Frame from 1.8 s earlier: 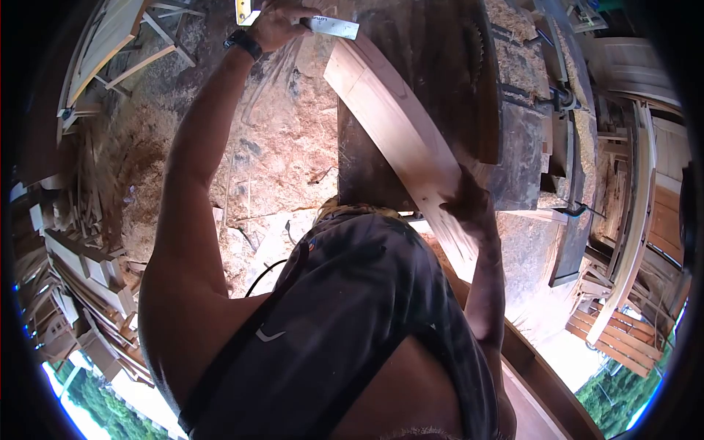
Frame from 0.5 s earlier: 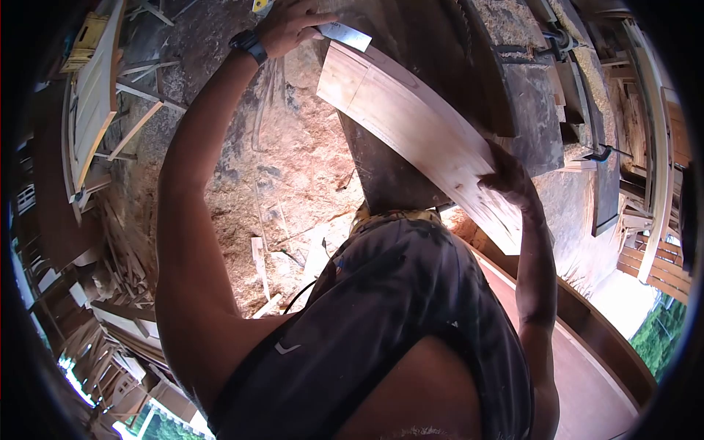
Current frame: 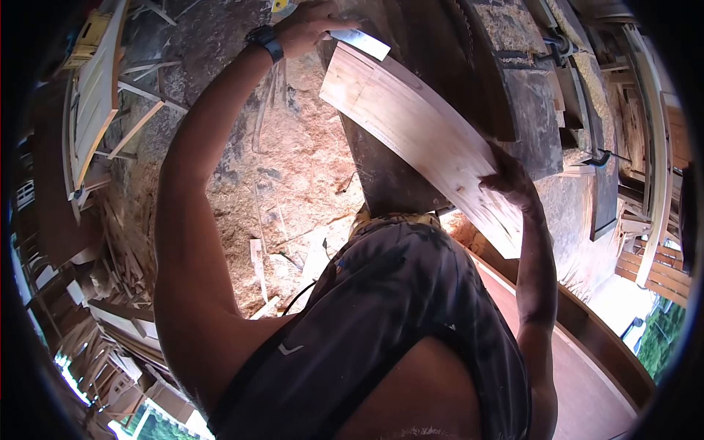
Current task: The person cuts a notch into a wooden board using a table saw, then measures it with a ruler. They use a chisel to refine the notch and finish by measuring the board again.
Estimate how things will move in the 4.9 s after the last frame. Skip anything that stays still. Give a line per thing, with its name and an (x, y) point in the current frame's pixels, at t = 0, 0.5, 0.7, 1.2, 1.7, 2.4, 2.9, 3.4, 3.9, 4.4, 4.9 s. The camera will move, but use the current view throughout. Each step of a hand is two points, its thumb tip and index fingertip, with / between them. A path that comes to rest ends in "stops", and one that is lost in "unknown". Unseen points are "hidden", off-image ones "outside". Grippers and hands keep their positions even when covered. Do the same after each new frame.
light wooden board: (431, 139) (432, 136) (432, 137) (431, 135) (433, 135) (439, 136) (440, 136) (435, 137) (426, 140) (425, 134) (397, 117)
try square with yellow handle: (332, 31) (327, 27) (326, 26) (323, 23) (317, 33) (338, 35) (340, 34) (335, 30) (257, 20) (297, 69) (501, 159)
left hand: (331, 32)/(362, 26) (321, 27)/(356, 20) (322, 27)/(353, 20) (315, 21)/(342, 15) (311, 33)/(335, 27) (332, 37)/(359, 25) (336, 41)/(362, 25) (333, 37)/(354, 22) (265, 23)/(273, 4) (315, 71)/(302, 53) (519, 155)/(511, 160)
right hand: (482, 183)/(483, 142) (483, 180)/(483, 141) (483, 181)/(483, 142) (484, 180)/(484, 141) (483, 181)/(483, 139) (482, 176)/(482, 138) (480, 178)/(480, 139) (476, 170)/(479, 133) (468, 157)/(467, 135) (464, 151)/(475, 125) (507, 198)/(510, 180)

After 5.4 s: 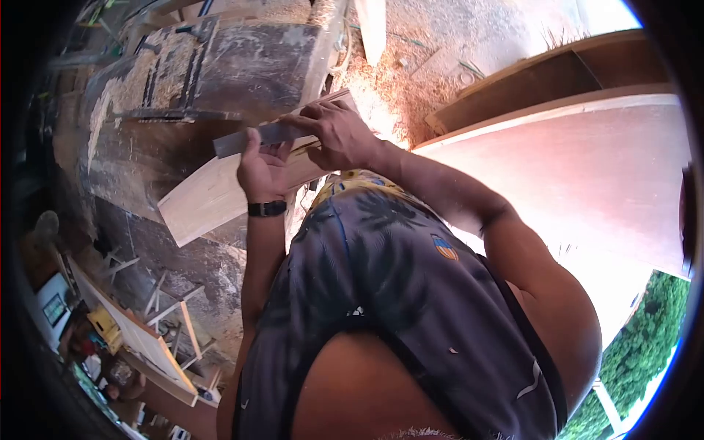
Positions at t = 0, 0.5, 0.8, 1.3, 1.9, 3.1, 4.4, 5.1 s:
light wooden board: (244, 170) (262, 166) stops
try square with yellow handle: (275, 132) (423, 97) (409, 93) (401, 95) (380, 108) (393, 104) (416, 99) (418, 94)
left hand: (246, 132)/(261, 123) (233, 168)/(197, 182) (237, 168)/(199, 183) stops
right hand: (318, 142)/(287, 115) (435, 97)/(412, 86) (423, 94)/(398, 85) (411, 93)/(388, 87) (388, 110)/(364, 101) (395, 112)/(375, 102) (422, 107)/(404, 94) (422, 100)/(406, 88)

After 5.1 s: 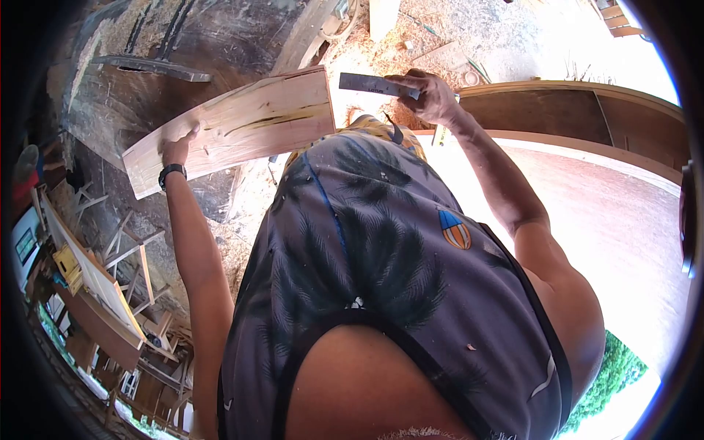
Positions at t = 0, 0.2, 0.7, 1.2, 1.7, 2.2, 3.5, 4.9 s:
try square with yellow handle: (400, 89) (402, 89) (401, 88) (368, 87) (350, 90) stops
right hand: (403, 96)/(388, 79) (401, 98)/(390, 79) (400, 100)/(389, 80) (370, 99)/(358, 90) (357, 99)/(337, 86) (351, 100)/(331, 84) (348, 99)/(328, 87) (349, 97)/(327, 89)

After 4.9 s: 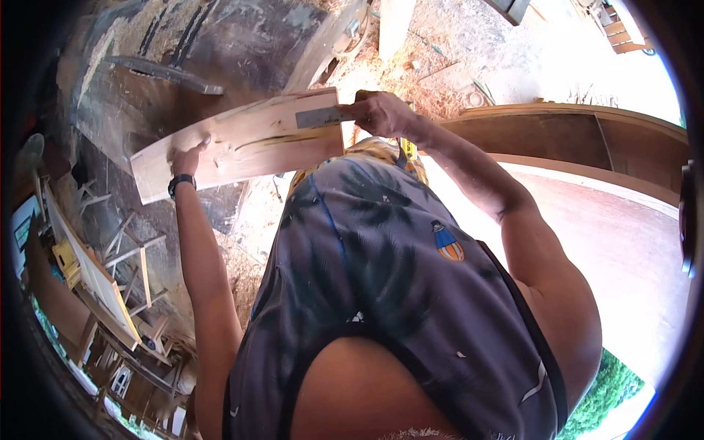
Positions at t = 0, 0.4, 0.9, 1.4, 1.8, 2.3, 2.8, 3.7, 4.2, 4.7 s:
try square with yellow handle: (354, 112) (350, 112) (347, 113) (352, 114) (349, 115) (351, 116) (351, 115) (405, 111) (399, 113) (372, 114)
right hand: (358, 120)/(338, 111) (357, 119)/(337, 108) (356, 120)/(338, 112) (360, 122)/(345, 108) (358, 125)/(343, 109) (358, 123)/(341, 108) (357, 125)/(341, 109) (404, 120)/(389, 104) (401, 120)/(383, 104) (371, 120)/(353, 105)

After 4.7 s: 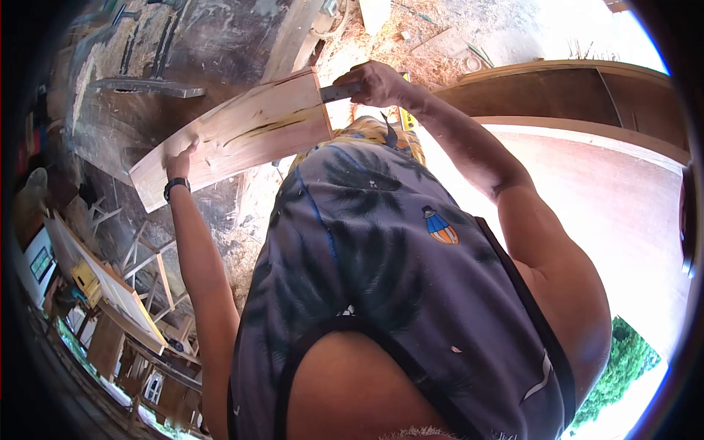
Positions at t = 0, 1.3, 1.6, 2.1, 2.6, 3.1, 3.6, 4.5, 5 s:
light wooden board: (230, 135) (227, 136) (228, 136) (229, 137) (231, 138) (216, 141) (161, 190) (187, 175) (203, 197)
try square with yellow handle: (354, 89) (341, 91) (340, 91) (383, 87) (392, 89) (301, 123) (158, 212) (158, 229) (185, 251)
right hand: (355, 95)/(334, 83) (347, 96)/(323, 87) (347, 98)/(323, 88) (386, 95)/(365, 81) (397, 93)/(377, 77) (312, 127)/(290, 113) (165, 230)/(152, 214) (181, 184)/(173, 151) (189, 197)/(180, 175)

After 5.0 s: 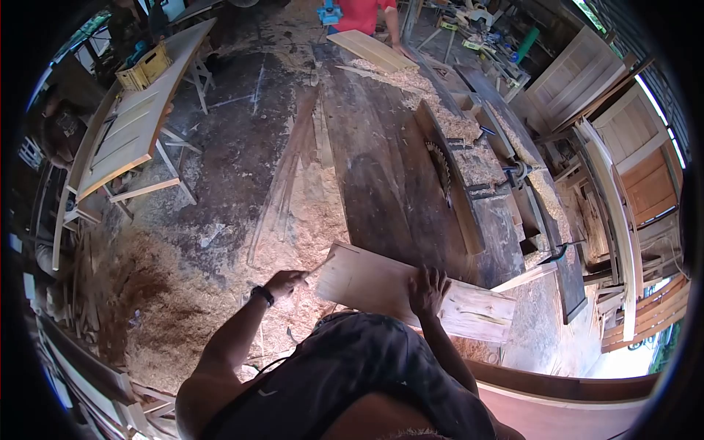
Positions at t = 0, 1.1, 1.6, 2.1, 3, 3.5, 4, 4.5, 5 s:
light wooden board: (412, 294) (399, 288) (401, 285) (398, 286) stops
try square with yellow handle: (305, 276) (296, 239) (294, 238) (294, 250) (310, 265) (310, 264) (305, 262) (295, 260) (287, 257)
left hand: (306, 274)/(308, 274) (292, 246)/(298, 234) (290, 246)/(295, 234) (291, 260)/(295, 246) (316, 276)/(321, 260) (315, 275)/(321, 259) (307, 269)/(312, 259) (294, 266)/(300, 253) (286, 263)/(290, 251)

